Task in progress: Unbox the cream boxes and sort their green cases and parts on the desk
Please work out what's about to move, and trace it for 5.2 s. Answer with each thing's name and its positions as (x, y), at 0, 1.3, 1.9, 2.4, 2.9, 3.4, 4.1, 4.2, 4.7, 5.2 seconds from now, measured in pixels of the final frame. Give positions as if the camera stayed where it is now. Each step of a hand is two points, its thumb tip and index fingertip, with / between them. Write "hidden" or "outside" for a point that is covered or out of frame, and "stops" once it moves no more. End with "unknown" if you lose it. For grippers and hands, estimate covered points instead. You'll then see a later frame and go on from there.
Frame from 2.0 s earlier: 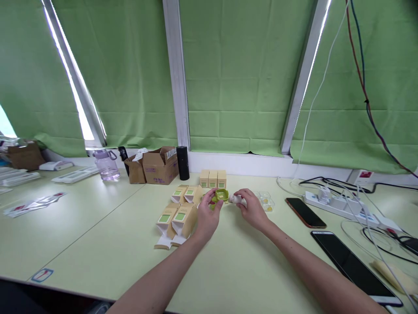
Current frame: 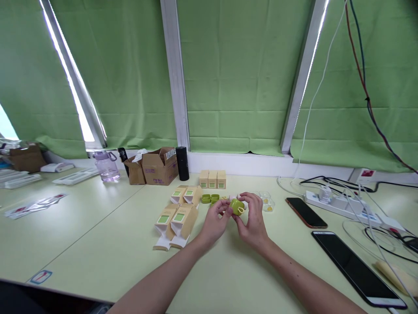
small yellow ring: (240, 210) (231, 207) (229, 209) (229, 210) (229, 208) (232, 204) (233, 208) (233, 208) hidden hidden
left hand: (234, 206)/(233, 205) (230, 209)/(232, 206) (229, 209)/(231, 209) (229, 211)/(230, 212) (230, 209)/(231, 208) (230, 210)/(230, 199) (233, 214)/(233, 199) stops
right hand: (237, 213)/(239, 201) (237, 215)/(234, 201) (236, 217)/(234, 202) (236, 218)/(233, 203) (235, 216)/(233, 201) (237, 210)/(237, 194) (239, 214)/(235, 201) (239, 213)/(235, 202) (242, 211)/(233, 210) (242, 211)/(236, 214)

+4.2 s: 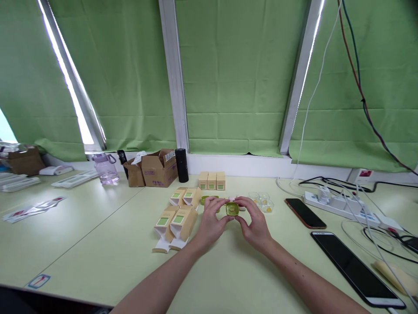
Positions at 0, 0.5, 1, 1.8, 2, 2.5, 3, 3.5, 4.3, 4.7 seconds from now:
green plastic case: (232, 209) (233, 213) (234, 214) (233, 212) (233, 212) (232, 211) (219, 201) (208, 195) (209, 192) (213, 196)
small yellow ring: (232, 209) hidden hidden (233, 212) (233, 212) (232, 212) (231, 210) (222, 202) (222, 202) hidden
left hand: (233, 216)/(231, 201) (233, 218)/(236, 204) (233, 218)/(238, 207) (231, 215)/(234, 204) (230, 215)/(233, 204) (230, 215)/(233, 203) (220, 205)/(219, 194) (211, 195)/(206, 189) (208, 192)/(207, 198) (212, 195)/(213, 199)
right hand: (238, 215)/(234, 203) (241, 213)/(233, 211) (241, 213)/(235, 215) (240, 212)/(236, 217) (239, 212)/(235, 217) (239, 213)/(235, 217) (238, 214)/(234, 217) (228, 202)/(225, 205) (229, 202)/(226, 204) (230, 230)/(226, 231)

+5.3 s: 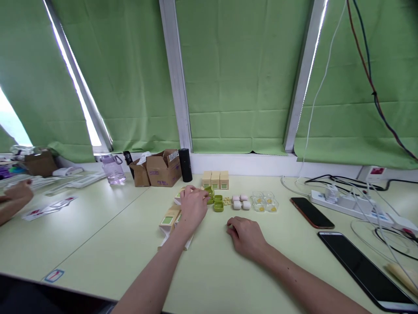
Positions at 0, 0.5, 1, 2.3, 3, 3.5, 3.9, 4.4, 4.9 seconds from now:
cream box with green label: (224, 182) (224, 182) (224, 182) (224, 182) (224, 182) (224, 182) (223, 182) (224, 180) (236, 219)
left hand: (208, 196)/(209, 198) (204, 204)/(204, 209) (204, 206)/(206, 208) (215, 219)/(219, 223) (226, 219)/(222, 225) (227, 225)/(227, 223) (228, 224)/(228, 224) (227, 218)/(228, 219) (221, 212)/(226, 205)
right hand: (232, 230)/(229, 229) (232, 230)/(229, 230) (232, 231)/(229, 230) (232, 231)/(229, 230) (234, 226)/(231, 226) (233, 186)/(228, 179) (231, 187)/(227, 180) (229, 181)/(229, 177) (243, 220)/(240, 206)

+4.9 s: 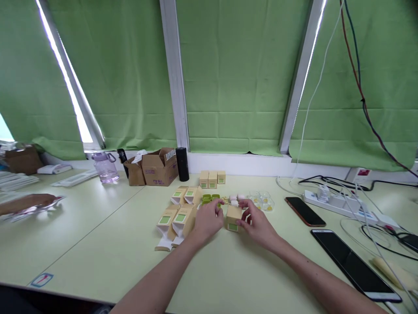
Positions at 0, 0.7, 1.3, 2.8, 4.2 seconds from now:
cream box with green label: (234, 218) (236, 218) (236, 218) (239, 210) (239, 209)
left hand: (219, 212)/(224, 205) (221, 217)/(225, 218) (230, 223)/(231, 203) (237, 217)/(237, 209) (232, 219)/(236, 198)
right hand: (240, 219)/(238, 206) (250, 215)/(246, 208) (252, 212)/(247, 207) (249, 214)/(249, 201) (255, 212)/(245, 204)

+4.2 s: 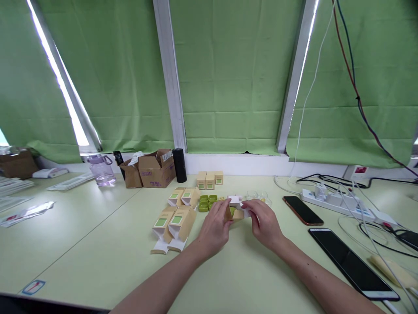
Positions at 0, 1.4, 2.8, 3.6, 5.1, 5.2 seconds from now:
cream box with green label: (235, 209) (237, 214) (231, 209) (215, 198) (221, 201) (221, 202)
green case with white insert and clear cover: (233, 211) hidden (239, 227) (247, 226) (239, 221) (239, 220)
left hand: (229, 220)/(232, 199) (233, 220)/(240, 204) (228, 216)/(237, 202) (217, 205)/(215, 186) (213, 200)/(215, 195) (214, 200)/(216, 195)
right hand: (252, 212)/(241, 205) (242, 214)/(241, 216) (238, 214)/(243, 219) (245, 215)/(244, 219) (241, 212)/(239, 215) (241, 212)/(239, 215)

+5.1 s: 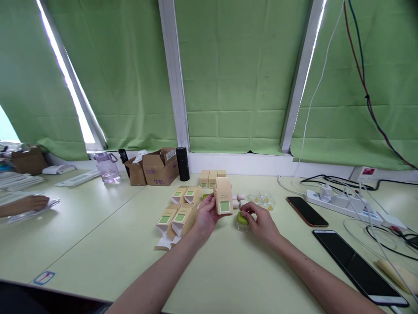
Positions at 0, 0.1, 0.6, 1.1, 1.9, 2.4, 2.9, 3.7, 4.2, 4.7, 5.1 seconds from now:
cream box with green label: (224, 200) (224, 200) (229, 206) (241, 201) (239, 201) (239, 201) (239, 201) (242, 200) (239, 203) (242, 207) (242, 207)
left hand: (216, 198)/(218, 194) (217, 199)/(219, 194) (222, 201)/(224, 194) (229, 206)/(231, 195) (237, 213)/(233, 196) (236, 214)/(233, 197) (235, 220)/(233, 197) (232, 211)/(234, 200) (237, 213)/(233, 198) (238, 214)/(235, 199) (236, 210)/(235, 208)
right hand: (243, 211)/(242, 214) (244, 211)/(242, 214) (239, 211)/(237, 201) (246, 203)/(243, 200) (244, 204)/(244, 202) (243, 206)/(245, 202) (244, 205)/(245, 203) (248, 200)/(247, 202) (246, 203)/(245, 202) stops

